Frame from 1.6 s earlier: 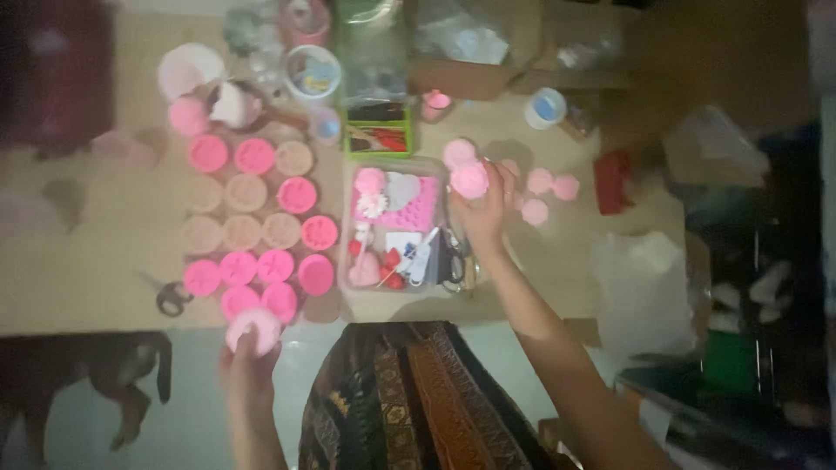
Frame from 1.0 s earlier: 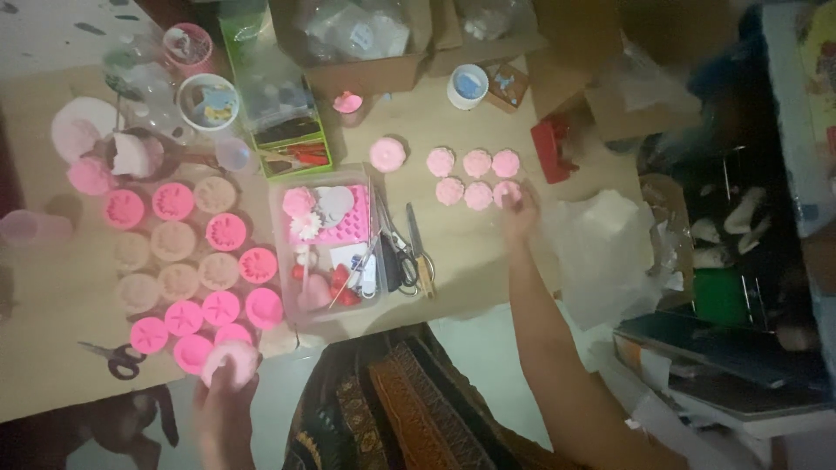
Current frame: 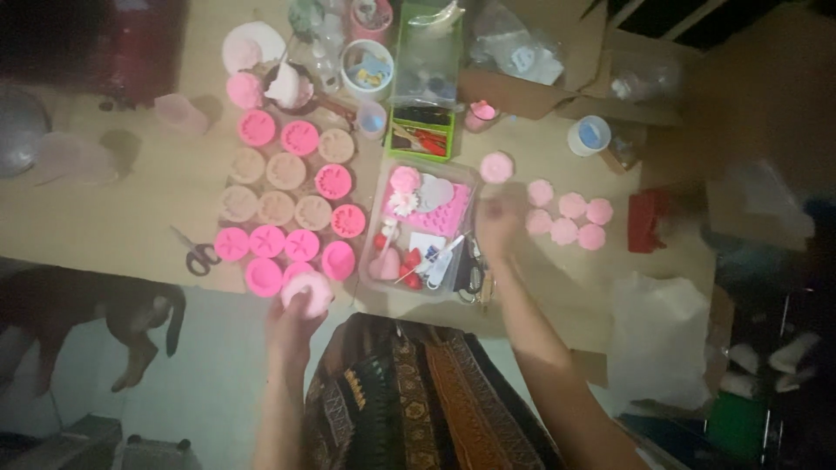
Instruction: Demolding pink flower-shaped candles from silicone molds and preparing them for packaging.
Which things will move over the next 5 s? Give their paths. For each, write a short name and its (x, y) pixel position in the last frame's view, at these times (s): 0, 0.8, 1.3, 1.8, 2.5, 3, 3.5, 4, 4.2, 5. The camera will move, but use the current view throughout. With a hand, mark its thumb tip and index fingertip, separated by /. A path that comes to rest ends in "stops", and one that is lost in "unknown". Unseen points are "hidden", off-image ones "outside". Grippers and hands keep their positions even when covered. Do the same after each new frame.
pale pink silicone mold with candle: (307, 294) (418, 238) (528, 245) (593, 200) (618, 217) (601, 227) (606, 244) (596, 223) (603, 242) (603, 243)
left hand: (303, 292)/(303, 280) (420, 240)/(405, 213) (535, 253)/(542, 231) (603, 210)/(604, 185) (605, 212)/(623, 198) (602, 245)/(617, 223) (583, 252)/(625, 226) (595, 240)/(609, 212) (595, 256)/(631, 228) (594, 255)/(619, 232)
right hand: (476, 208)/(486, 189) (473, 205)/(465, 228) (563, 270)/(565, 275) (625, 217)/(610, 220) (679, 259)/(662, 274) (634, 254)/(632, 272) (665, 281)/(656, 297) (622, 254)/(622, 280) (652, 274)/(674, 296) (647, 267)/(662, 299)

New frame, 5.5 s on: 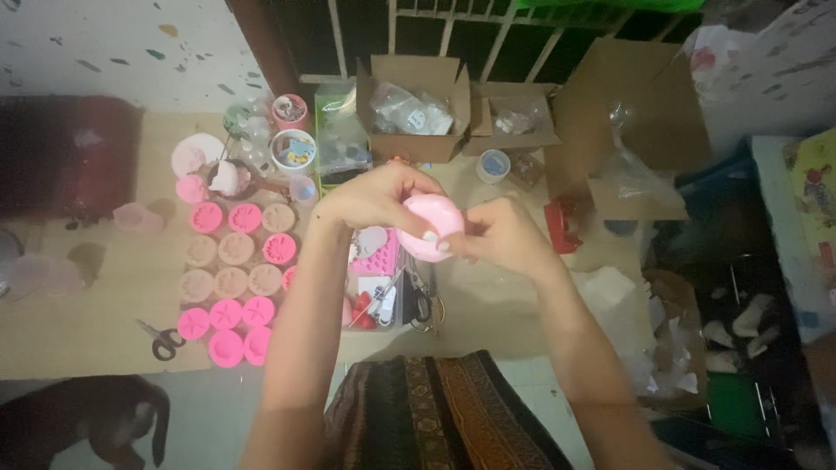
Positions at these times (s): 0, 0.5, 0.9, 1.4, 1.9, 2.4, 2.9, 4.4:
pale pink silicone mold with candle: (430, 227) (427, 246) (425, 218) (424, 222) (433, 222) (425, 239) stops
left hand: (427, 239)/(447, 216) (413, 259)/(447, 236) (419, 221)/(444, 198) (426, 230)/(445, 209) (436, 230)/(451, 208) (421, 250)/(450, 219) (410, 248)/(440, 221) (423, 255)/(447, 219)
right hand: (446, 243)/(455, 242) (460, 263)/(473, 289) (456, 238)/(452, 254) (450, 234)/(453, 243) (448, 236)/(464, 238) (456, 249)/(461, 266) (476, 251)/(487, 267) (451, 256)/(465, 258)

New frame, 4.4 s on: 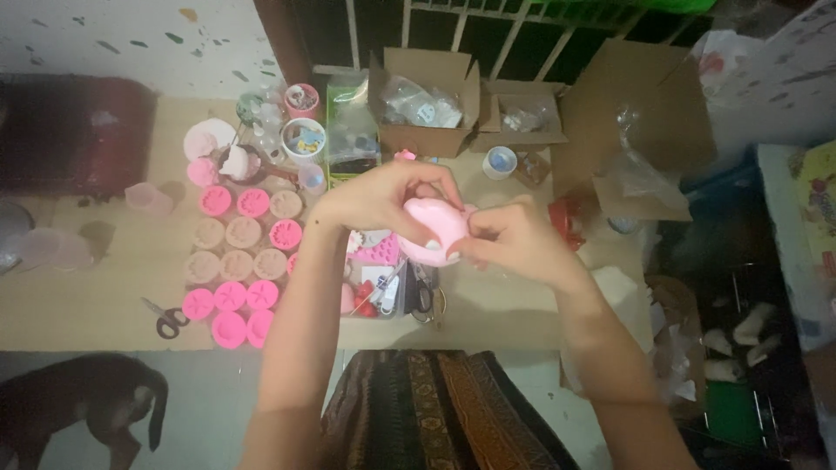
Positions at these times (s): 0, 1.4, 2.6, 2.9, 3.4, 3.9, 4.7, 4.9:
pale pink silicone mold with candle: (434, 231) (425, 250) (416, 187) (417, 208) (409, 228) (407, 225) (417, 260) (407, 238)
left hand: (432, 248)/(457, 213) (419, 266)/(451, 230) (420, 193)/(421, 165) (418, 215)/(429, 194) (400, 234)/(428, 203) (409, 236)/(424, 205) (402, 272)/(425, 231) (402, 243)/(418, 200)
right hand: (459, 250)/(473, 253) (450, 262)/(464, 265) (474, 197)/(471, 189) (440, 216)/(453, 226) (450, 243)/(458, 253) (437, 243)/(450, 248) (468, 259)/(481, 271) (448, 249)/(463, 262)

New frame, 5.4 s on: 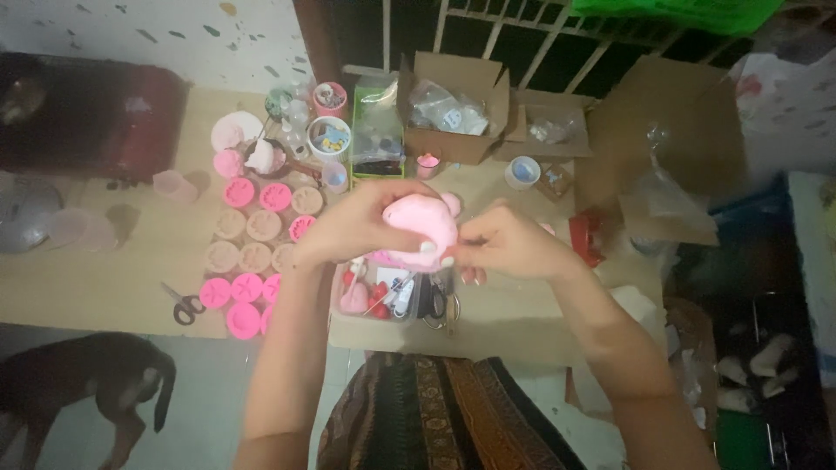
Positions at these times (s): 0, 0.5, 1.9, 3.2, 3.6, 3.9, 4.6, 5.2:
pale pink silicone mold with candle: (419, 232) (424, 250) (435, 270) (439, 264) (433, 221) (431, 229) (439, 254) (428, 200)
left hand: (424, 247)/(441, 207) (418, 273)/(444, 227) (412, 287)/(434, 257) (415, 286)/(446, 247) (432, 232)/(454, 207) (427, 241)/(449, 213) (413, 270)/(442, 239) (432, 205)/(444, 179)
right hand: (452, 257)/(458, 266) (471, 261)/(492, 277) (475, 266)/(488, 280) (474, 277)/(496, 285) (456, 243)/(476, 243) (460, 251)/(465, 248) (473, 267)/(486, 277) (450, 223)/(468, 211)

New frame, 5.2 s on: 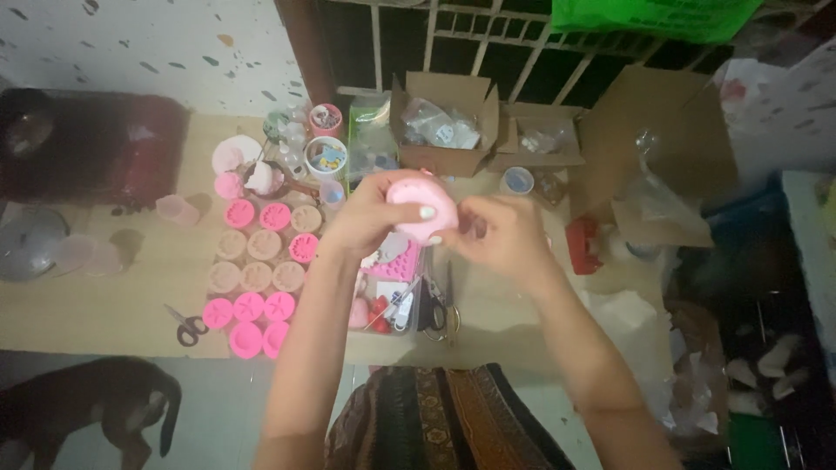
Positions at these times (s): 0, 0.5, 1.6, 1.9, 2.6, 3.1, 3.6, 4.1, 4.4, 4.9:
pale pink silicone mold with candle: (422, 210) (432, 248) (420, 207) (424, 228) (441, 260) (427, 213) (440, 261) (442, 279) (446, 276) (429, 203)
left hand: (426, 215)/(437, 190) (420, 270)/(448, 226) (412, 205)/(431, 180) (425, 246)/(447, 214) (407, 278)/(437, 247) (429, 223)/(439, 196) (425, 280)/(449, 243) (413, 296)/(443, 258) (412, 293)/(440, 255) (419, 201)/(438, 183)
right hand: (444, 232)/(461, 220) (463, 245)/(458, 249) (441, 240)/(455, 238) (451, 256)/(457, 250) (484, 259)/(501, 265) (448, 234)/(465, 224) (470, 267)/(472, 274) (473, 276)/(488, 284) (484, 265)/(499, 274) (453, 232)/(468, 230)

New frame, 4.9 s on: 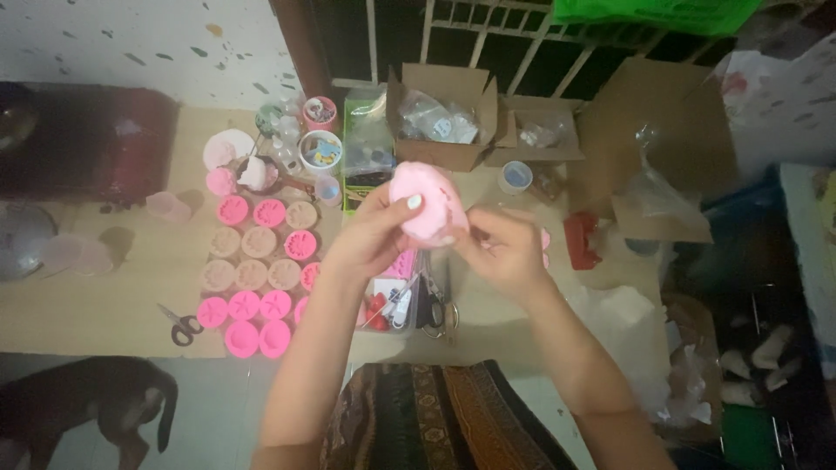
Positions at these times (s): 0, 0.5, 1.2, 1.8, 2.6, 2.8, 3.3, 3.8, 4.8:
pale pink silicone mold with candle: (426, 204) (429, 257) (444, 277) (424, 231) (440, 284) (444, 282) (432, 200) (432, 250) (430, 206)
left hand: (416, 202)/(435, 184) (416, 274)/(445, 237) (410, 296)/(439, 256) (424, 252)/(441, 217) (399, 305)/(442, 271) (395, 300)/(444, 268) (425, 200)/(442, 177) (415, 271)/(442, 235) (420, 209)/(443, 179)
right hand: (451, 234)/(465, 231) (462, 281)/(478, 267) (487, 259)/(477, 260) (438, 274)/(467, 242) (478, 288)/(503, 285) (485, 278)/(506, 278) (460, 211)/(475, 219) (457, 278)/(473, 271) (469, 208)/(463, 217)

